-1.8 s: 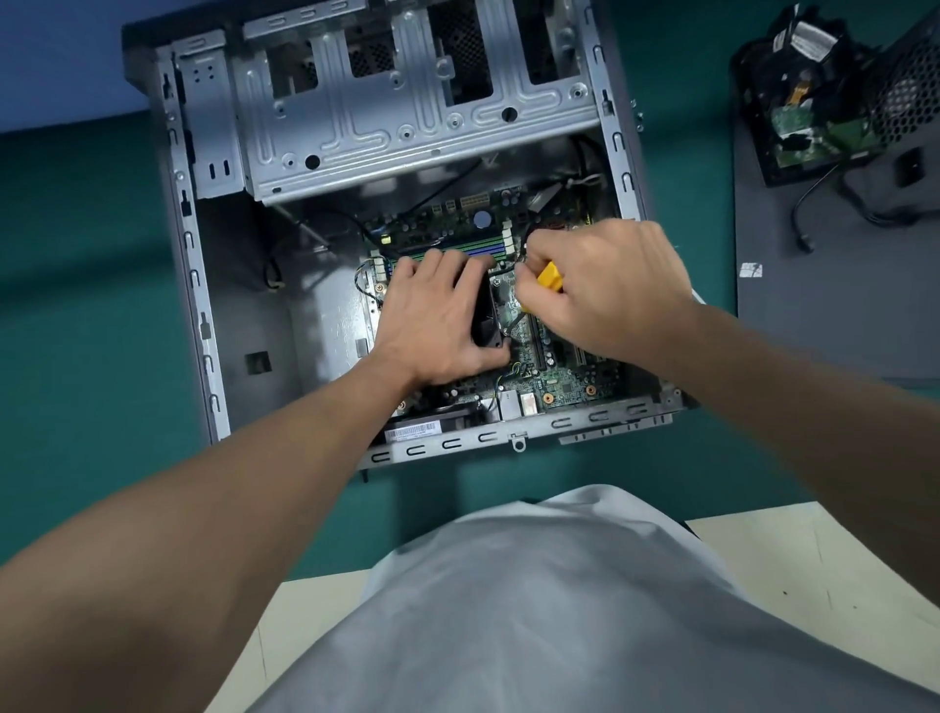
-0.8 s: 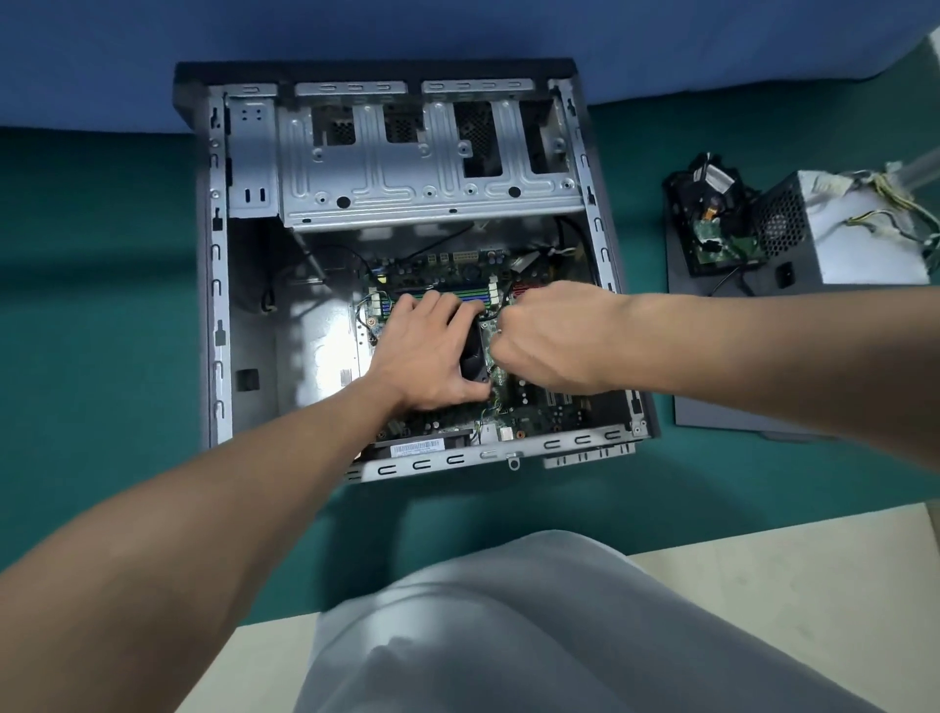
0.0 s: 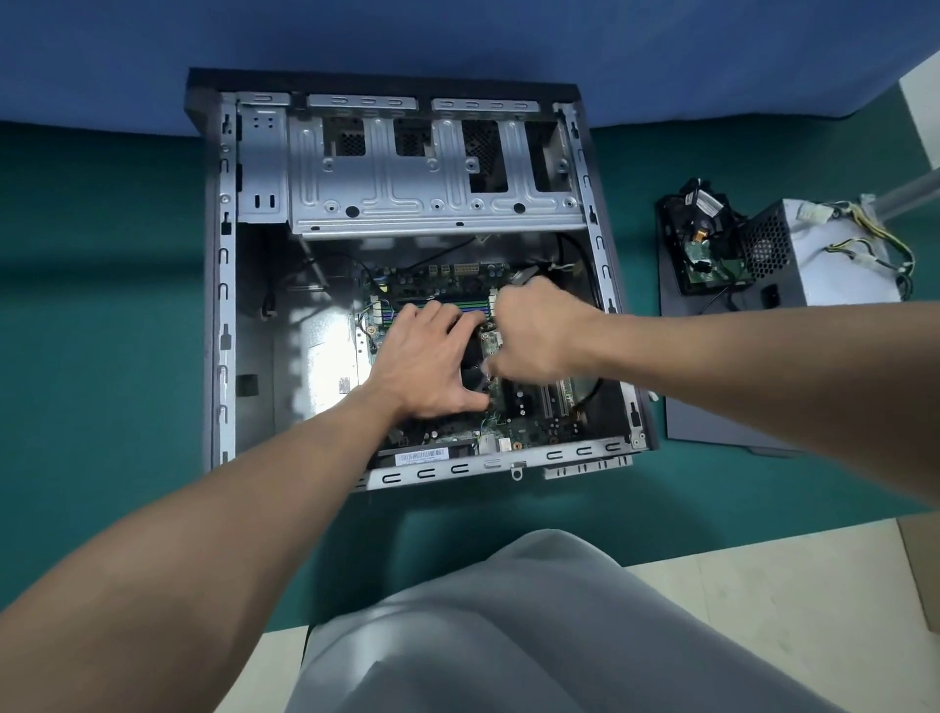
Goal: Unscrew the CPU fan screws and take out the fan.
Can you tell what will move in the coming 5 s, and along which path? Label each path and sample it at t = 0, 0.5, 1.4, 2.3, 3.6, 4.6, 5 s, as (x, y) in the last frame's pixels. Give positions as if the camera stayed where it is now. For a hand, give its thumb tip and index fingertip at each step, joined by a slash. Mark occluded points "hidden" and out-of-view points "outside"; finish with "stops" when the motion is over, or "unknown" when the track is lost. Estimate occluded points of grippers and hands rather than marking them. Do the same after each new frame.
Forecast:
yellow-handled screwdriver: hidden hidden (534, 361) (513, 370) hidden hidden hidden
right hand: (491, 348)/(514, 345) (502, 360)/(518, 366) (512, 351)/(519, 370) (517, 352)/(533, 367) (529, 363)/(531, 379) (495, 363)/(519, 369) (520, 351)/(533, 357)

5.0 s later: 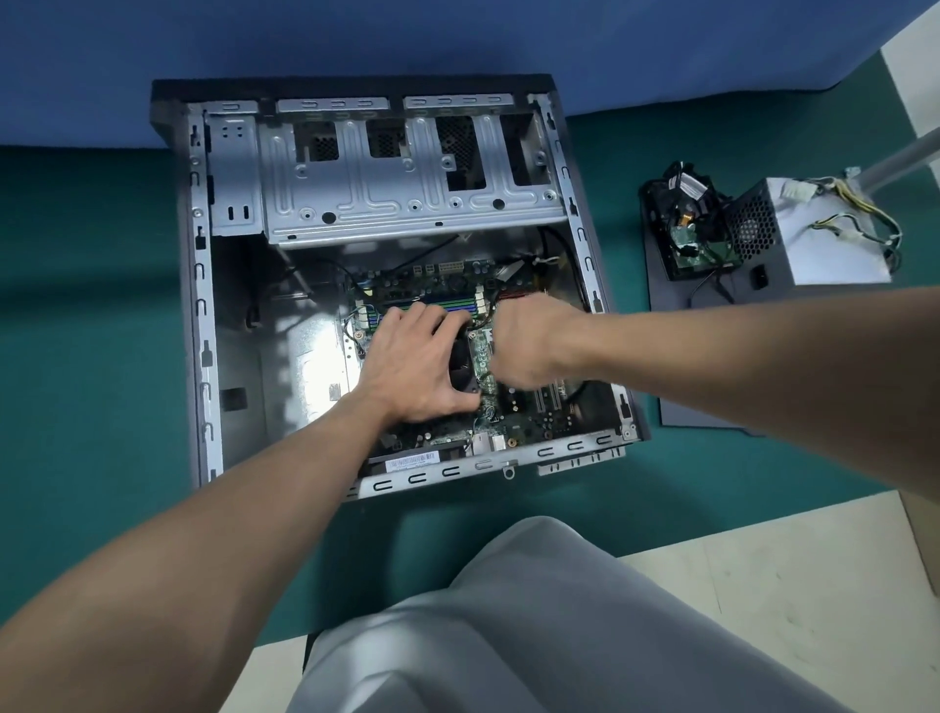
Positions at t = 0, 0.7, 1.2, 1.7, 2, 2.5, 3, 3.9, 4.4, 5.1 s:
yellow-handled screwdriver: hidden hidden hidden hidden (507, 345) (497, 336) (488, 338) (515, 345) (499, 346) (495, 343)
right hand: (507, 350)/(519, 354) (508, 356)/(515, 364) (502, 317)/(518, 330) (448, 259)/(492, 326) (559, 233)/(523, 309) (494, 221)/(483, 305) (453, 224)/(468, 307) (505, 224)/(520, 305) (479, 229)/(505, 305) (472, 258)/(483, 320)

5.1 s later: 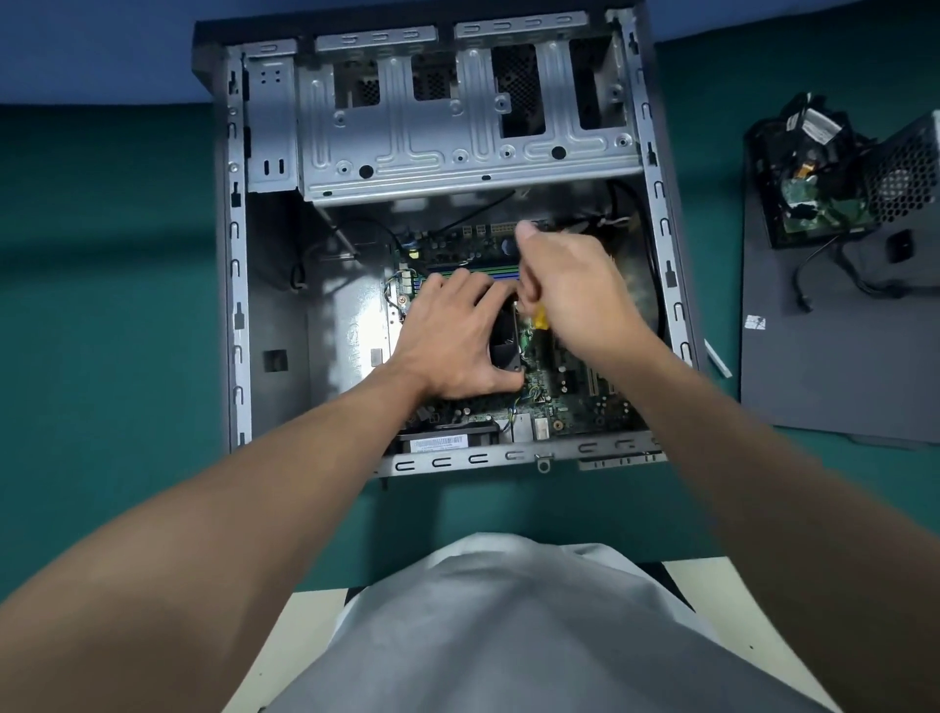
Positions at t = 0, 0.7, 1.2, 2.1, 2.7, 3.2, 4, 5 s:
yellow-handled screwdriver: (539, 319) (550, 324) (543, 332) (532, 346) (540, 347) (541, 347) hidden (533, 341)
left hand: (523, 374)/(499, 297) (522, 370)/(504, 285) (523, 372)/(509, 282) (524, 375)/(506, 282) (525, 371)/(509, 277) (527, 372)/(509, 278) (526, 373)/(510, 282) (525, 376)/(505, 292)
right hand: (518, 219)/(526, 292) (535, 333)/(579, 323) (550, 331)/(572, 343) (530, 317)/(555, 328) (554, 320)/(579, 338) (559, 312)/(570, 325) (554, 331)/(572, 338) (521, 296)/(542, 315)

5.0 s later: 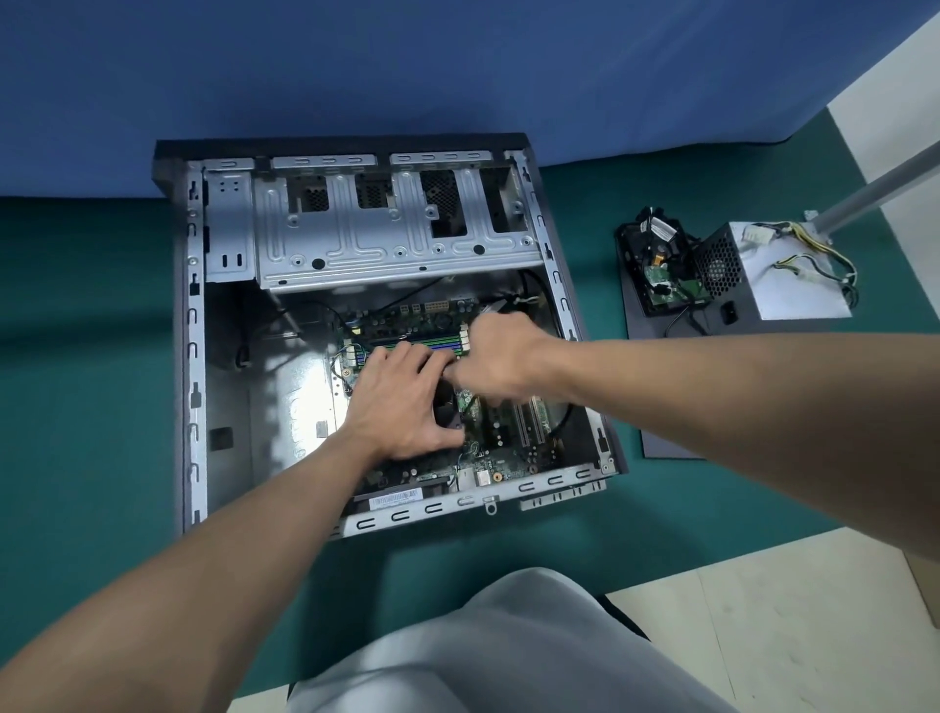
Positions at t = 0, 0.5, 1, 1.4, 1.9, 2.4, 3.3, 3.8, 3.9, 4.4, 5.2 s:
yellow-handled screwdriver: (473, 400) (473, 401) (472, 401) (472, 402) hidden hidden hidden (452, 306) (436, 314) (400, 339) (376, 343)
left hand: (466, 433)/(443, 361) (473, 430)/(442, 359) (469, 432)/(446, 355) (466, 431)/(443, 360) (467, 429)/(446, 356) (467, 429)/(443, 358) (471, 427)/(444, 354) (430, 431)/(437, 374) (438, 423)/(435, 386) (476, 436)/(442, 407) (480, 442)/(458, 406)
right hand: (460, 363)/(478, 377) (461, 404)/(457, 402) (480, 392)/(481, 387) (456, 369)/(477, 383) (475, 396)/(495, 407) (480, 390)/(493, 392) (483, 368)/(482, 373) (437, 311)/(445, 309) (416, 319)/(427, 324) (376, 342)/(384, 348) (352, 334)/(365, 333)

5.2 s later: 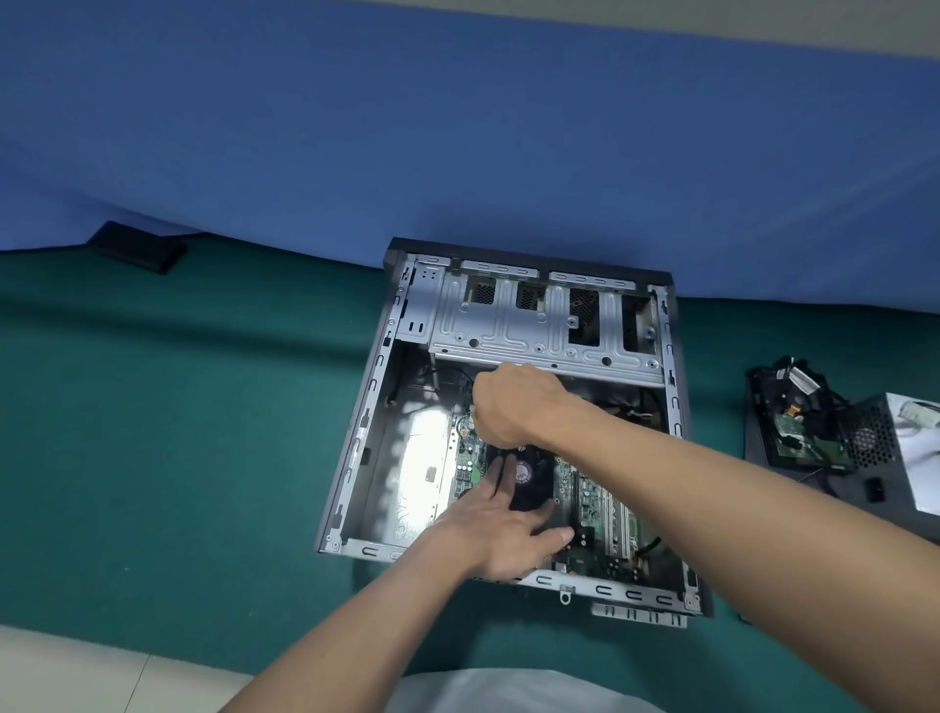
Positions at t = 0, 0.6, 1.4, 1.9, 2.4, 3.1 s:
right hand: (487, 404)/(499, 407) (490, 397)/(511, 400) (477, 420)/(493, 423) (472, 425)/(499, 417) (505, 417)/(512, 425) (495, 425)/(512, 426)

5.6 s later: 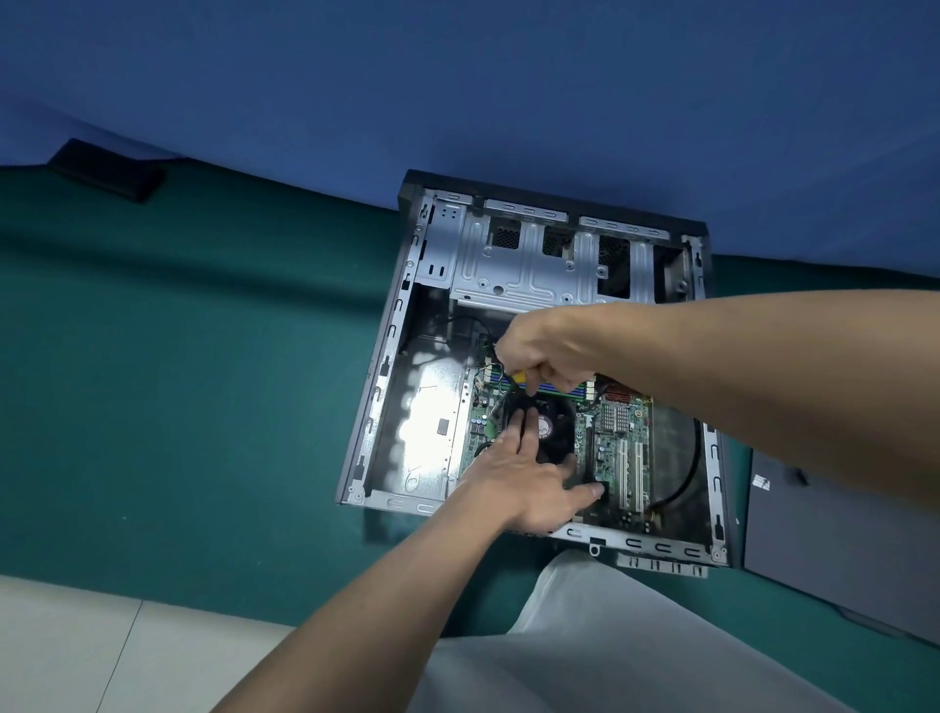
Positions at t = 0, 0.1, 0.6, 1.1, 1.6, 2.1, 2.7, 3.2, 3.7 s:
right hand: (517, 358)/(524, 364) (512, 371)/(513, 376) (506, 365)/(517, 379) (497, 378)/(513, 378) (489, 286)/(511, 343) (524, 368)/(542, 382) (515, 358)/(531, 369) (491, 376)/(517, 369) (507, 399)/(533, 396)

